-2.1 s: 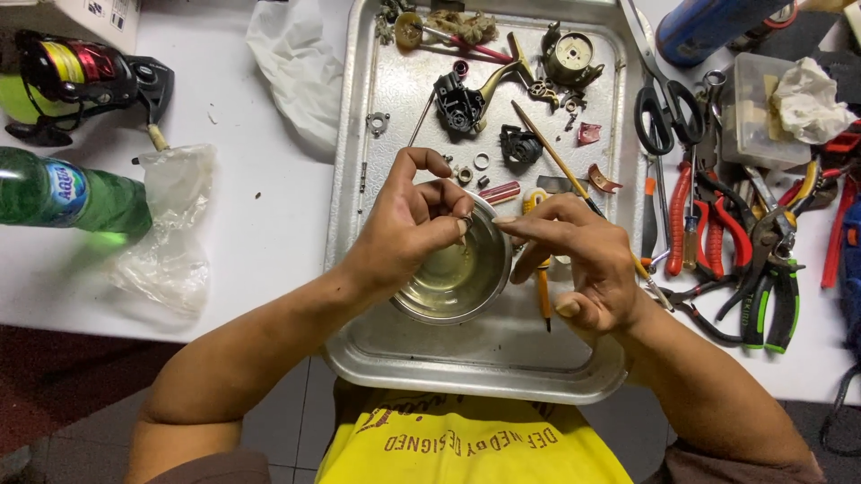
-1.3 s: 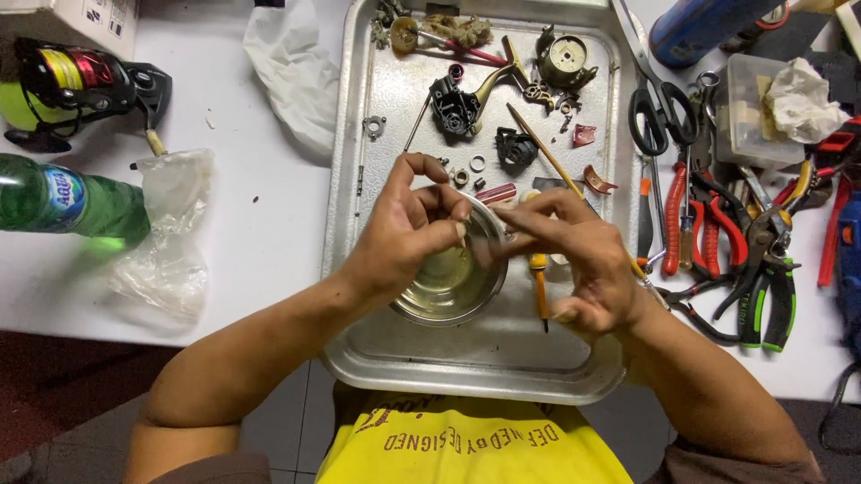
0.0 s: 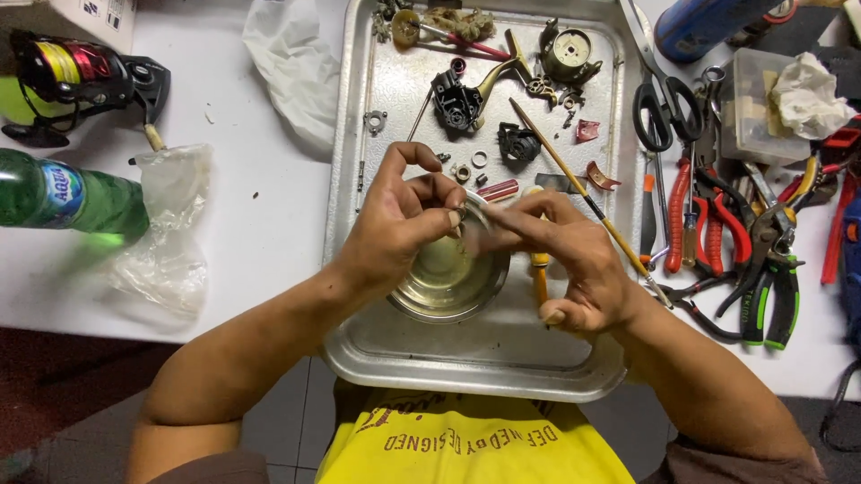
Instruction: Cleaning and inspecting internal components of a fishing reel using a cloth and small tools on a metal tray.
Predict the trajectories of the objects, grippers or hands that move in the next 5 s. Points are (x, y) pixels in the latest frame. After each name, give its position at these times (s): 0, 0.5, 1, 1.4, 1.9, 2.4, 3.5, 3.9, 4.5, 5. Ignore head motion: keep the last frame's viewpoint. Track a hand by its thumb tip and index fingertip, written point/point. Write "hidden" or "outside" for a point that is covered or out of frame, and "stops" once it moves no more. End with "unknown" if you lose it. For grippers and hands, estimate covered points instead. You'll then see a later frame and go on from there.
left hand: (454, 219)/(438, 165) (462, 231)/(450, 174) (463, 229)/(450, 175) (460, 231)/(451, 178) (459, 231)/(453, 177) (458, 230)/(450, 177) (456, 228)/(447, 169) (453, 227)/(444, 171) (449, 224)/(439, 172) (456, 227)/(448, 175)
right hand: (555, 334)/(488, 208) (561, 326)/(496, 207) (566, 319)/(500, 210) (591, 313)/(509, 237) (591, 307)/(506, 234) (583, 312)/(501, 227) (573, 316)/(516, 208) (534, 335)/(501, 210) (547, 315)/(492, 219) (579, 291)/(517, 222)

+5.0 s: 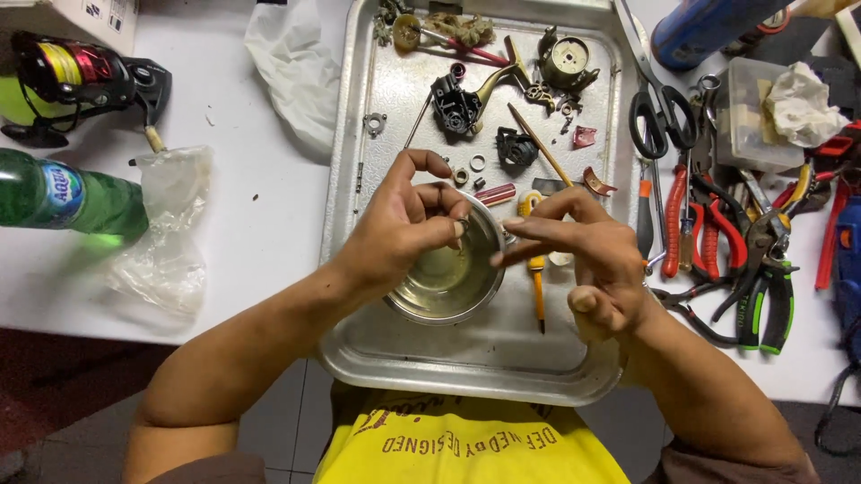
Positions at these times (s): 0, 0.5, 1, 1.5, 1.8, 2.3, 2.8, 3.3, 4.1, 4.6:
small metal ball bearing: (463, 221) (460, 218) (457, 216) (455, 213) (457, 216) (460, 219) hidden hidden (459, 222) (480, 236)
left hand: (455, 230)/(448, 178) (467, 237)/(461, 191) (453, 227)/(444, 180) (460, 226)/(445, 180) (461, 228)/(445, 185) (451, 226)/(435, 184) (460, 231)/(442, 177) (465, 235)/(449, 183) (455, 228)/(435, 176) (474, 249)/(462, 192)
right hand: (578, 295)/(516, 226) (537, 316)/(481, 220) (542, 311)/(489, 217) (537, 317)/(490, 217) (541, 314)/(488, 211) (552, 288)/(506, 197) (549, 306)/(496, 200) (535, 326)/(488, 197) (575, 323)/(504, 222) (490, 255)/(489, 227)

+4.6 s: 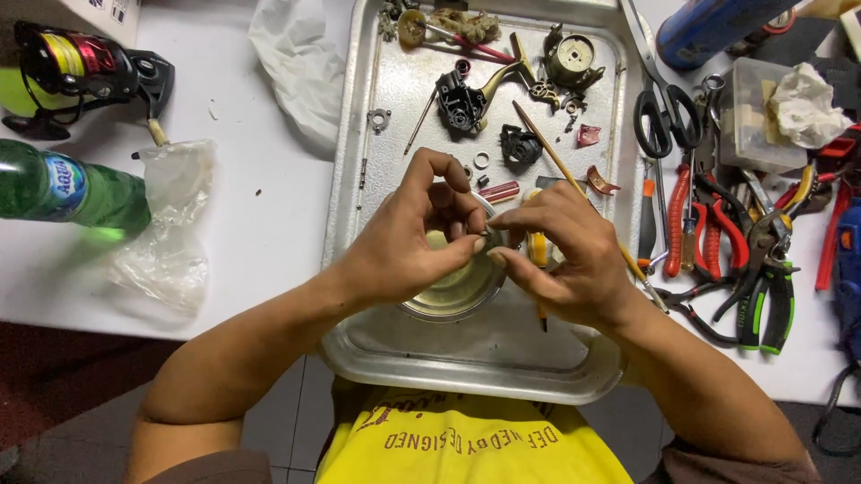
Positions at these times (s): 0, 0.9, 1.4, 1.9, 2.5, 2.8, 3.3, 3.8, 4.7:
left hand: (479, 246)/(468, 188) (398, 162)/(366, 129) (413, 212)/(409, 157) (406, 213)/(408, 167) (403, 208)/(417, 166) (403, 207)/(418, 164) stops
right hand: (495, 252)/(494, 224) (445, 231)/(451, 206) (438, 260)/(456, 248) (441, 237)/(459, 240) (447, 253)/(467, 254) (440, 254)/(464, 254) (433, 255)/(459, 254) (431, 252)/(452, 249) (414, 258)/(439, 242)

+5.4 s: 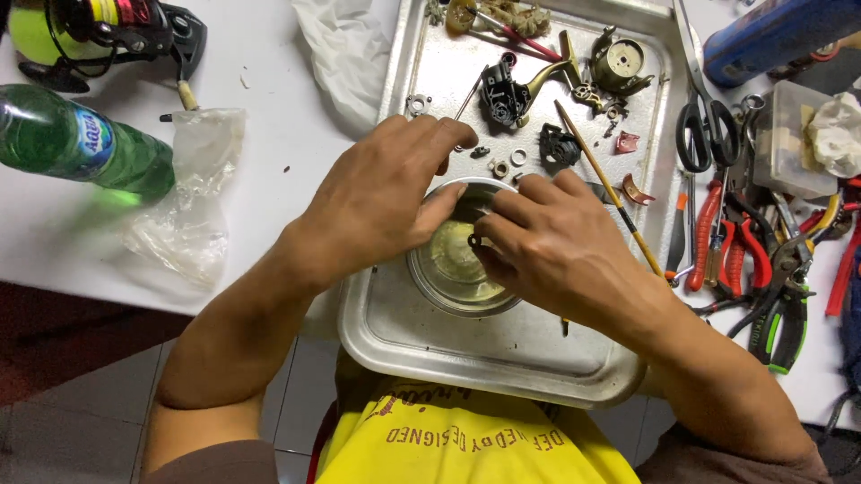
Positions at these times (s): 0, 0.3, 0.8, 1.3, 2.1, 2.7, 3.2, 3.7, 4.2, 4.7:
small metal ball bearing: (475, 241) (491, 239) (495, 224) (497, 232) (500, 243) (498, 224) (496, 208) (502, 214) stops
left hand: (461, 188)/(470, 143) (493, 247)/(511, 196) (483, 233)/(505, 170) (486, 246)/(504, 181) (493, 255)/(516, 190) (487, 220)/(495, 162) (487, 213)/(489, 155) (490, 221)/(496, 164) stops
right hand: (485, 248)/(495, 232) (501, 250)/(495, 218) (497, 263)/(510, 227) (529, 286)/(524, 225) (548, 280)/(544, 215) (552, 304)/(546, 208) (569, 311)/(565, 195) (610, 287)/(577, 192) (614, 275)/(570, 188) (618, 267)/(568, 199)

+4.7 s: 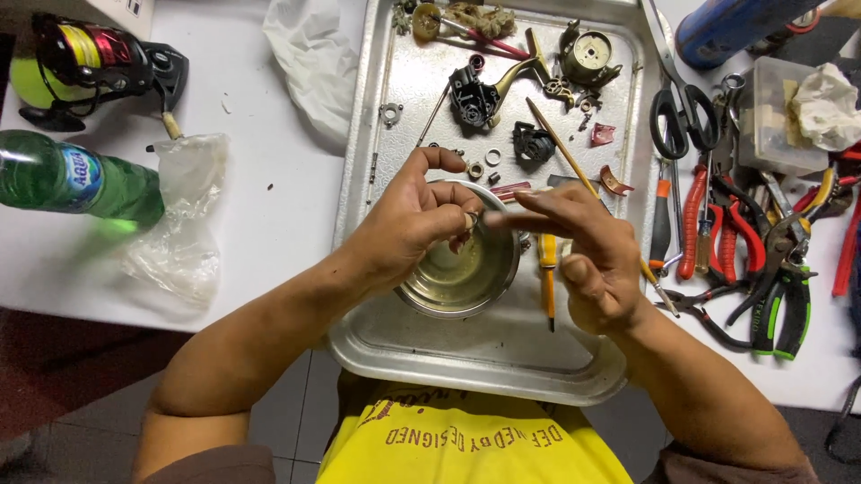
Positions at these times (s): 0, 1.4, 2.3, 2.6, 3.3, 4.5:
right hand: (567, 262)/(522, 197) (538, 282)/(505, 192) (555, 265)/(512, 185) (568, 271)/(505, 208) (571, 266)/(502, 206) (592, 249)/(513, 192)

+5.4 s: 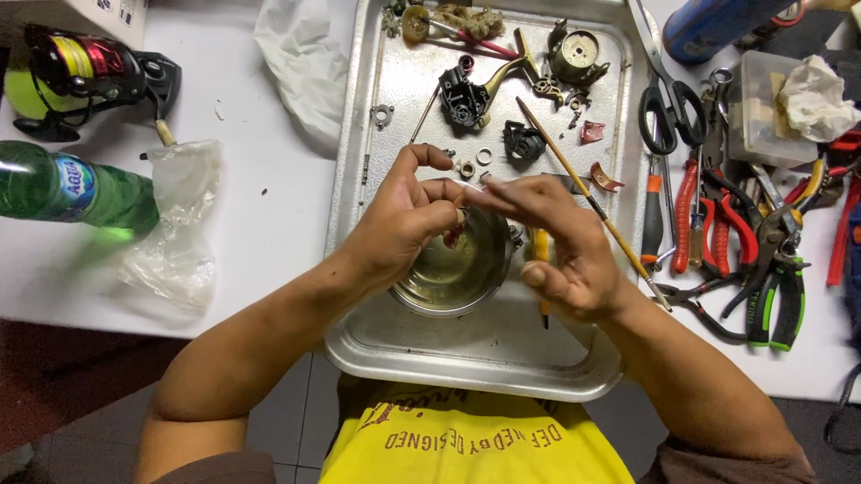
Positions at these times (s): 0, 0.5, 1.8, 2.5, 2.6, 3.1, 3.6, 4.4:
small metal ball bearing: hidden hidden (489, 195) (483, 171) (484, 171) (473, 181) stops
left hand: (457, 217)/(448, 164) (460, 218)/(450, 164) (483, 201)/(466, 147) (478, 175)/(468, 123) (479, 175)/(467, 120) (465, 185)/(460, 128) stops
right hand: (527, 278)/(490, 189) (515, 290)/(483, 198) (567, 231)/(532, 163) (549, 215)/(503, 135) (551, 224)/(506, 134) (550, 238)/(505, 150) (538, 265)/(501, 153) (546, 248)/(524, 190)

